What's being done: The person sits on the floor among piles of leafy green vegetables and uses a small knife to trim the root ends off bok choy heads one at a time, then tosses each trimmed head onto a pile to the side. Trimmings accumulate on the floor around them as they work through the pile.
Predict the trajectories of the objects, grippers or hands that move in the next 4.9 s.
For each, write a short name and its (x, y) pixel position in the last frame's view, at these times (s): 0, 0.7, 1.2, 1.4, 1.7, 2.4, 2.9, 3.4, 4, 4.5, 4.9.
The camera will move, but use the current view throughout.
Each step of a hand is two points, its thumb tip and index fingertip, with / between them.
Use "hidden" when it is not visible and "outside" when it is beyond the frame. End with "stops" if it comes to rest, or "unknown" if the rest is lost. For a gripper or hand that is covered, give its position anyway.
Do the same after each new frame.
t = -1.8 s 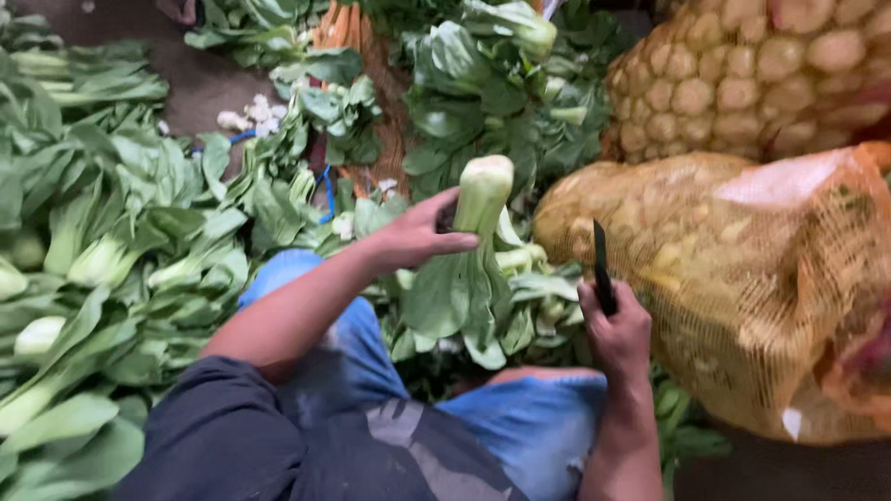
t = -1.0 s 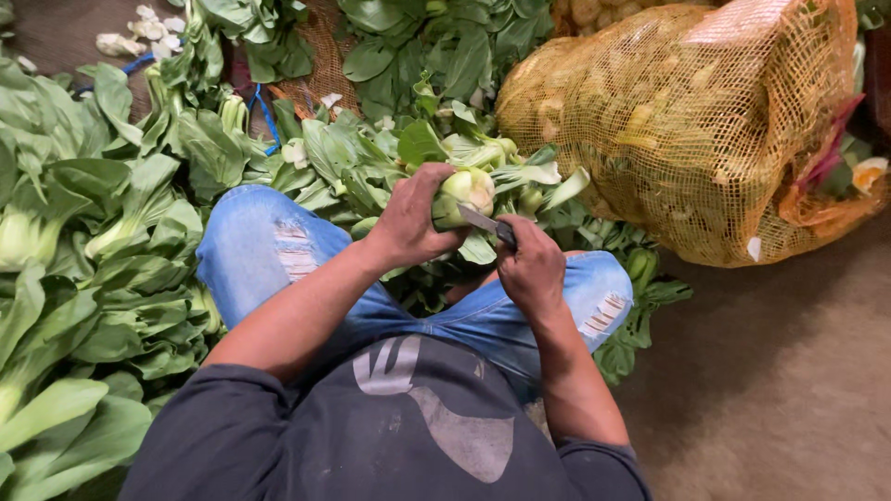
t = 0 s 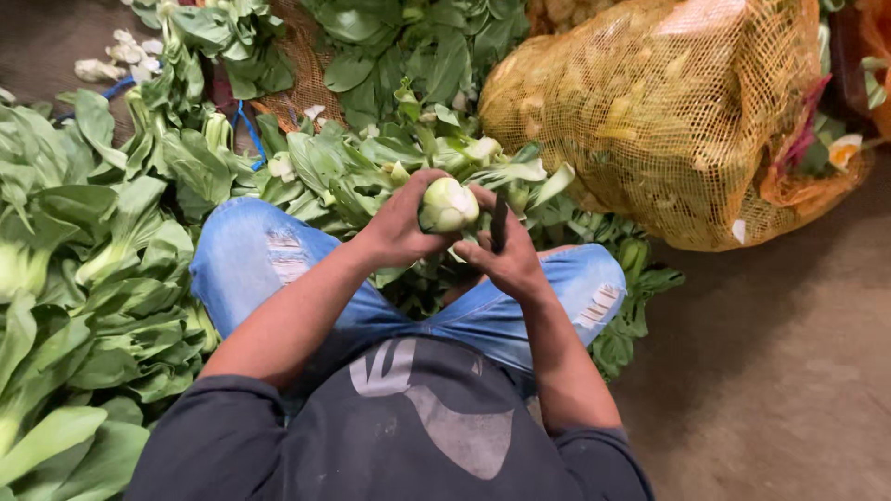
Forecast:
small black-handled knife: (498, 223) (498, 217) (579, 189) (609, 179) (526, 85) (552, 146) (577, 163) (585, 177) (574, 187) (574, 197) (560, 217)
bok choy head: (445, 207) (472, 212) (573, 247) (548, 197) (259, 199) hidden hidden hidden hidden hidden hidden
left hand: (452, 241)/(443, 177) (478, 195)/(468, 156) (546, 143)/(537, 133) (526, 130)/(529, 114) (229, 190)/(241, 158) (34, 129)/outside (391, 67)/(330, 46) (380, 79)/(360, 82) (403, 249)/(407, 193) (439, 274)/(439, 229) (463, 254)/(453, 224)
right hand: (463, 248)/(476, 196) (460, 246)/(468, 197) (582, 262)/(578, 227) (548, 205)/(533, 177) (485, 122)/(471, 103) (514, 164)/(513, 140) (529, 168)/(529, 151) (536, 183)/(536, 167) (544, 184)/(547, 169) (551, 190)/(556, 179) (545, 212)/(548, 200)

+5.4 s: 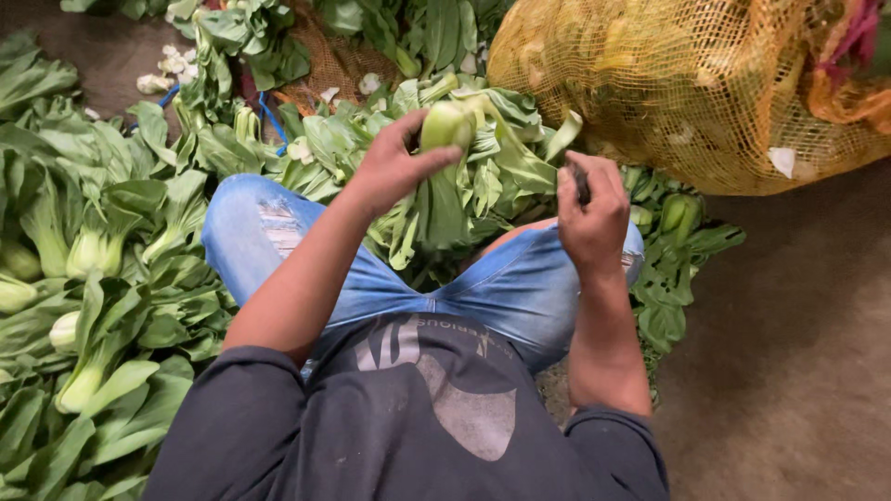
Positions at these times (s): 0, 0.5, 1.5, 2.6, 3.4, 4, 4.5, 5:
small black-handled knife: (579, 181) (509, 217) (523, 201) (557, 161) (613, 139) (555, 154) (556, 146) (557, 139)
bok choy head: (443, 153) (491, 189) (489, 185) (431, 147) (417, 145) (405, 141) (97, 240) hidden
left hand: (457, 155)/(453, 120) (481, 221)/(487, 163) (488, 210)/(475, 158) (453, 115)/(418, 97) (431, 117)/(416, 97) (431, 153)/(410, 105) outside unknown
right hand: (562, 175)/(569, 155) (519, 222)/(525, 201) (485, 211)/(515, 169) (528, 177)/(534, 152) (589, 145)/(614, 116) (545, 154)/(548, 142) (466, 96)/(471, 89) (469, 112)/(472, 104)

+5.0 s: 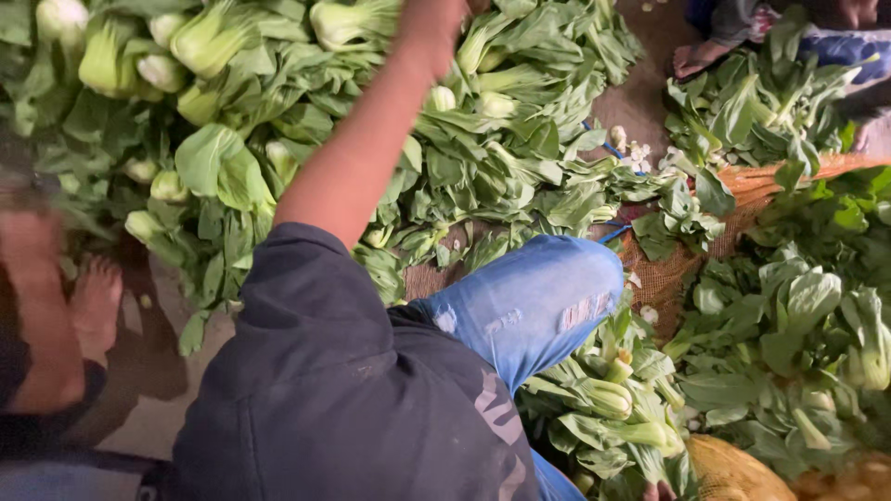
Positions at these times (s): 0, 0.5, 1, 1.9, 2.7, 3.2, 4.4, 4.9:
bok choy head: (603, 398) (603, 398) (595, 408) (668, 455) (635, 491) (649, 484) (672, 416) (652, 377)
right hand: (670, 458)/(675, 459) outside outside outside outside outside outside (683, 485)/(692, 479)

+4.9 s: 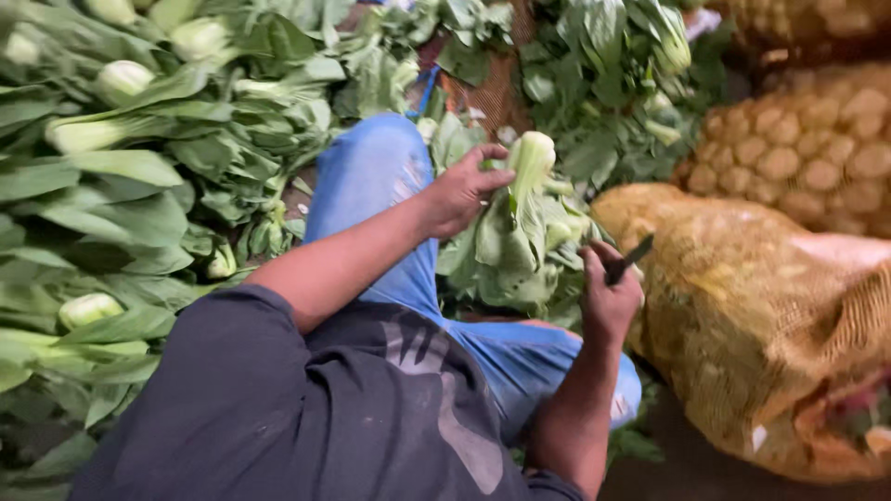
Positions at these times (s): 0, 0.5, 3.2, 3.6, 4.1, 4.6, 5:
small black-handled knife: (628, 260) (616, 266) (585, 255) (627, 307) (605, 266) (607, 282) (604, 285)
bok choy head: (521, 195) (532, 228) hidden hidden hidden hidden hidden
left hand: (510, 175)/(511, 154) (519, 243)/(529, 198) unknown
right hand: (593, 255)/(597, 245) (570, 262)/(592, 238) (593, 254)/(594, 279) (633, 321)/(649, 336) (605, 273)/(610, 287) (606, 290)/(612, 297) (603, 291)/(610, 295)

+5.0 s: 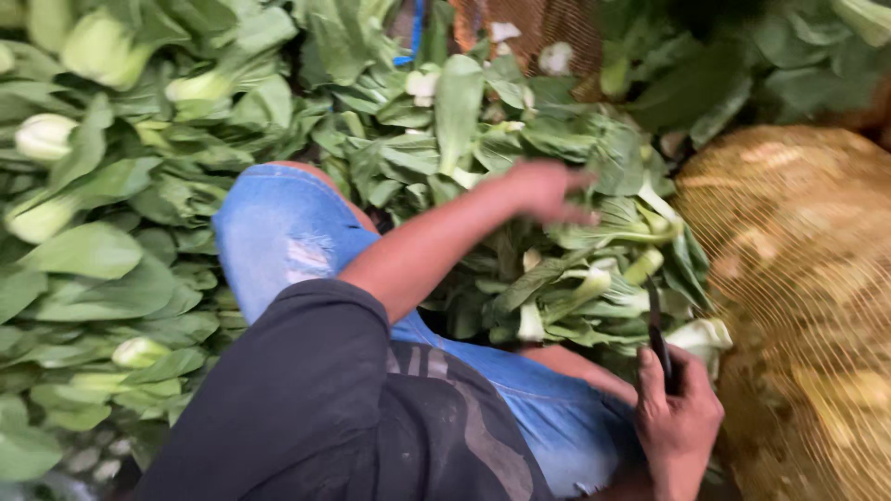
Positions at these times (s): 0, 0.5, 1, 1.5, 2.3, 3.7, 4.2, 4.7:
small black-handled knife: (657, 338) (651, 323) (668, 338) (583, 379) (562, 413) (604, 410) (608, 412) (626, 373)
slender bok choy head: hidden outside outside (513, 390) (484, 459) (505, 398) (520, 378) (545, 377)
left hand: (587, 215)/(591, 167) (398, 10)/outside outside (509, 348)/(565, 299) (485, 432)/(528, 400) (493, 405)/(553, 340) (522, 371)/(562, 311) (547, 320)/(568, 287)
right hand: (649, 354)/(664, 351) (633, 339)/(657, 326) (651, 327)/(669, 312) (587, 399)/(603, 380) (562, 421)/(579, 403) (549, 410)/(579, 366) (578, 401)/(635, 395) (555, 375)/(567, 342)

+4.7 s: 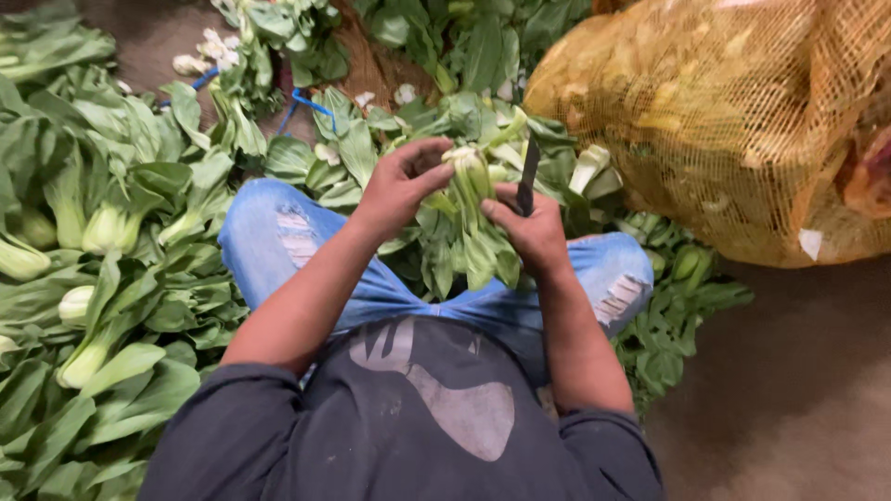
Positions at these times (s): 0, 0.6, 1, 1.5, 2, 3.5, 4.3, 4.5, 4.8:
small black-handled knife: (528, 175) (528, 192) (517, 181) (521, 171) (526, 161) (499, 193) (499, 65) (422, 82) (430, 72)
slender bok choy head: (471, 202) (474, 203) (454, 200) (424, 157) (420, 197) (441, 203) (281, 57) (298, 66) (316, 66)
left hand: (448, 168)/(451, 146) (470, 192)/(486, 167) (458, 199)/(469, 171) (442, 169)/(429, 129) (402, 163)/(430, 149) (430, 217)/(445, 157) (297, 37)/(272, 24) (324, 63)/(297, 42) (341, 65)/(316, 44)
right hand: (486, 209)/(484, 189) (491, 209)/(496, 195) (492, 195)/(491, 167) (506, 149)/(524, 102) (490, 178)/(495, 141) (458, 216)/(465, 183) (480, 71)/(486, 65) (436, 84)/(434, 73) (433, 76)/(426, 59)

